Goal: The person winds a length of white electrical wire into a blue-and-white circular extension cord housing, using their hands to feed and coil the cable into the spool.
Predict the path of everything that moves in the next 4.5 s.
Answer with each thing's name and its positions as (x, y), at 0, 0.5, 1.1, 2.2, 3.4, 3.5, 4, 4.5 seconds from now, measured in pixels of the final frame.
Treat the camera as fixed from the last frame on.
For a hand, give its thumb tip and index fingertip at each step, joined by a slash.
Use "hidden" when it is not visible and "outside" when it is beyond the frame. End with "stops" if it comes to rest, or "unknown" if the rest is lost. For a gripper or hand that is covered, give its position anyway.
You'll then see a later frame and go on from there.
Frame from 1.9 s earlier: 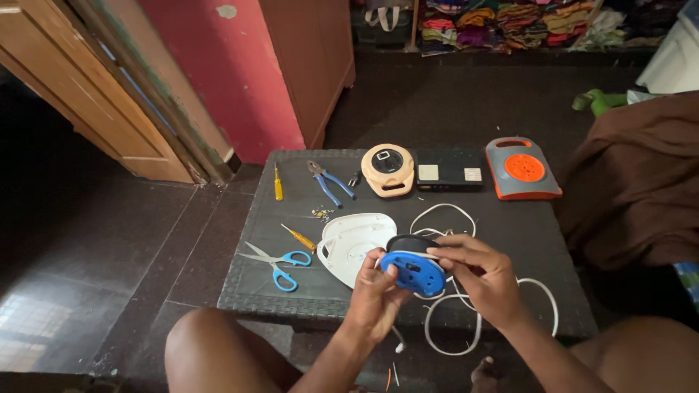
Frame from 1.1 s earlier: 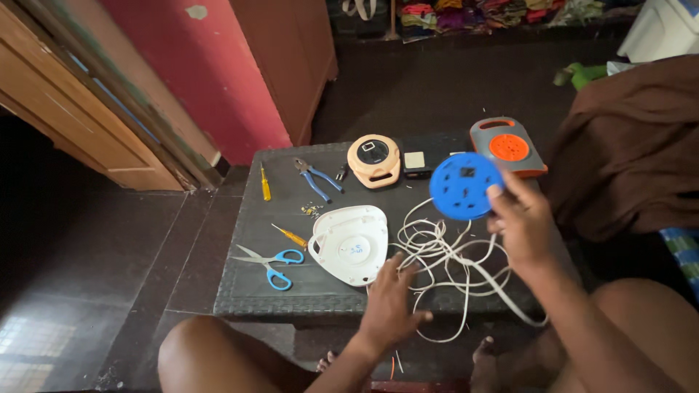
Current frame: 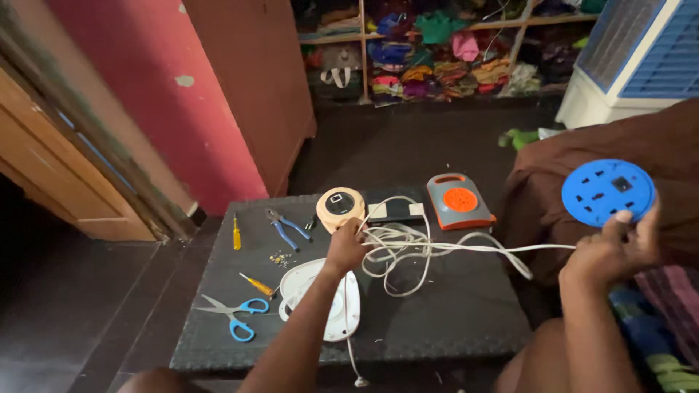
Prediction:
blue and black socket spool: (607, 193) (483, 211) (400, 272) (365, 304) (336, 310) (335, 307) (339, 302) (343, 298)
white electrical cable with plug: (410, 245) (421, 273) (381, 256) (376, 264) (382, 281) (377, 274) (376, 280) (382, 299)
white plastic reel housing: (324, 299) (331, 300) (338, 319) (293, 286) stops
left hand: (373, 241)/(361, 230) (381, 212)/(374, 209) (333, 159)/(348, 166) (375, 332)/(352, 281) (330, 308)/(325, 296) (321, 304)/(320, 297) (346, 317)/(339, 302) (335, 305)/(329, 294)
right hand: (609, 203)/(630, 184) (504, 215)/(503, 195) (416, 267)/(396, 261) (379, 313)/(364, 294) (347, 315)/(337, 292) (344, 311)/(339, 290) (353, 313)/(350, 297) (352, 313)/(357, 297)

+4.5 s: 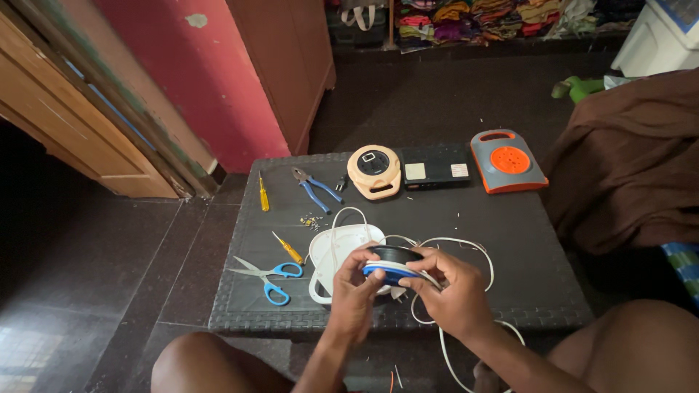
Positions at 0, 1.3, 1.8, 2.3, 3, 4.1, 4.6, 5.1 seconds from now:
blue and black socket spool: (392, 265) (390, 274) (387, 273) (388, 273) (390, 272) (306, 246) (383, 268) (372, 269)
white electrical cable with plug: (439, 267) (453, 316) (460, 322) (452, 327) (452, 325) (466, 241) (475, 242) (481, 251)
left hand: (383, 272)/(375, 260) (392, 281)/(386, 263) (379, 273)/(377, 254) (386, 279)/(385, 261) (393, 279)/(390, 262) (298, 242)/(293, 230) (382, 269)/(381, 258) (353, 263)/(354, 250)
right hand: (405, 282)/(410, 265) (408, 280)/(397, 261) (416, 273)/(397, 256) (399, 282)/(392, 259) (402, 280)/(402, 253) (577, 206)/(569, 207) (409, 273)/(389, 250) (393, 279)/(392, 249)

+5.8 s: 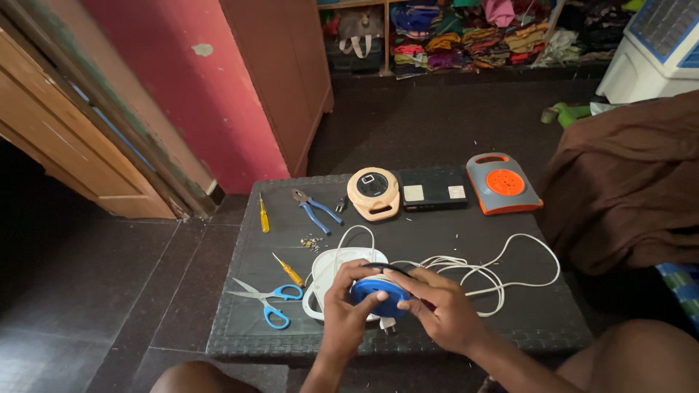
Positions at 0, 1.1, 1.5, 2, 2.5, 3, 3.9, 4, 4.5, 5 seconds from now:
blue and black socket spool: (380, 293) (383, 296) (382, 297) (389, 296) (353, 280) (317, 272) (360, 282) (353, 280) (344, 285) (371, 297)
white electrical cable with plug: (481, 271) (486, 288) (487, 292) (493, 293) (448, 296) (553, 262) (520, 290) (522, 286) (505, 303) (536, 294)
left hand: (384, 295)/(377, 276) (386, 296)/(379, 277) (360, 291)/(360, 276) (391, 297)/(386, 278) (346, 276)/(342, 264) (307, 266)/(303, 256) (360, 283)/(355, 267) (348, 278)/(344, 264) (342, 273)/(338, 262) (377, 292)/(374, 278)
right hand: (399, 303)/(388, 269) (391, 300)/(389, 274) (390, 306)/(385, 274) (397, 298)/(393, 271) (435, 276)/(442, 291) (594, 206)/(594, 225) (433, 278)/(430, 275) (439, 269)/(431, 267) (456, 249)/(453, 247) (467, 269)/(446, 263)

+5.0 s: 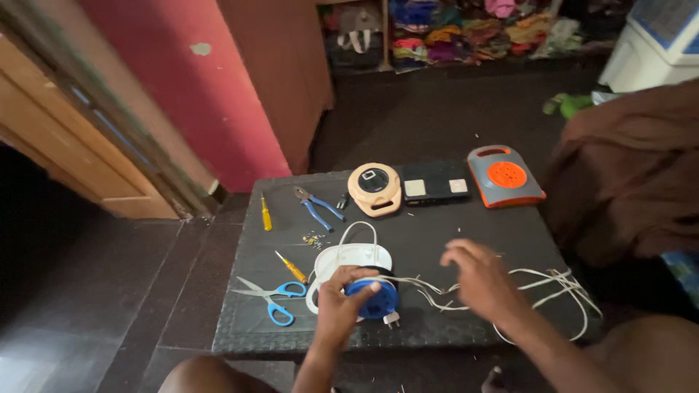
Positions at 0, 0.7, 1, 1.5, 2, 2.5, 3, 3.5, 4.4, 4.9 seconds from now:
blue and black socket spool: (371, 295) (388, 298) (382, 294) (380, 293) (391, 291) (388, 289) (383, 288) (383, 293) stops
white electrical cable with plug: (535, 288) (520, 300) (517, 302) (515, 303) (521, 306) (518, 305) (519, 307) (524, 309) (524, 317) (532, 306)
left hand: (377, 290)/(374, 276) (370, 283)/(375, 271) (374, 285)/(373, 268) (365, 283)/(366, 272) (393, 298)/(383, 278) (383, 287)/(369, 274) (370, 282)/(365, 270) (375, 285)/(369, 271) (375, 287)/(367, 273) (394, 300)/(382, 282)
right hand: (466, 265)/(445, 259) (422, 281)/(390, 271) (409, 284)/(397, 273) (397, 312)/(384, 265) (408, 298)/(400, 274) (401, 296)/(408, 275) (402, 300)/(400, 266) (404, 296)/(395, 268) (401, 295)/(391, 268) (424, 288)/(418, 283)

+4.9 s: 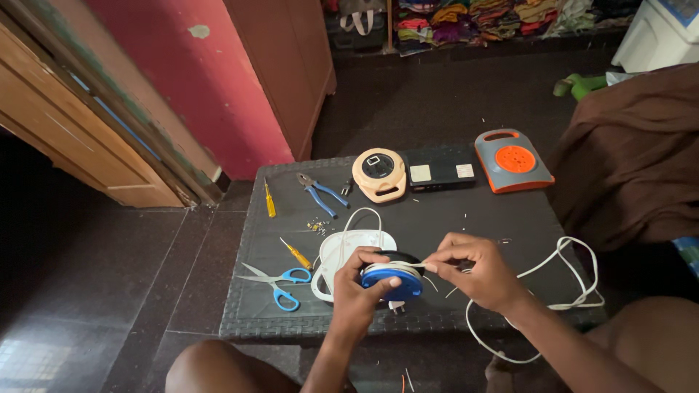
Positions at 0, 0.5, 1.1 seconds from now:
white electrical cable with plug: (541, 289) (533, 296) (530, 299)
right hand: (431, 271)/(425, 266) (424, 274)/(418, 260) (408, 286)/(403, 259)

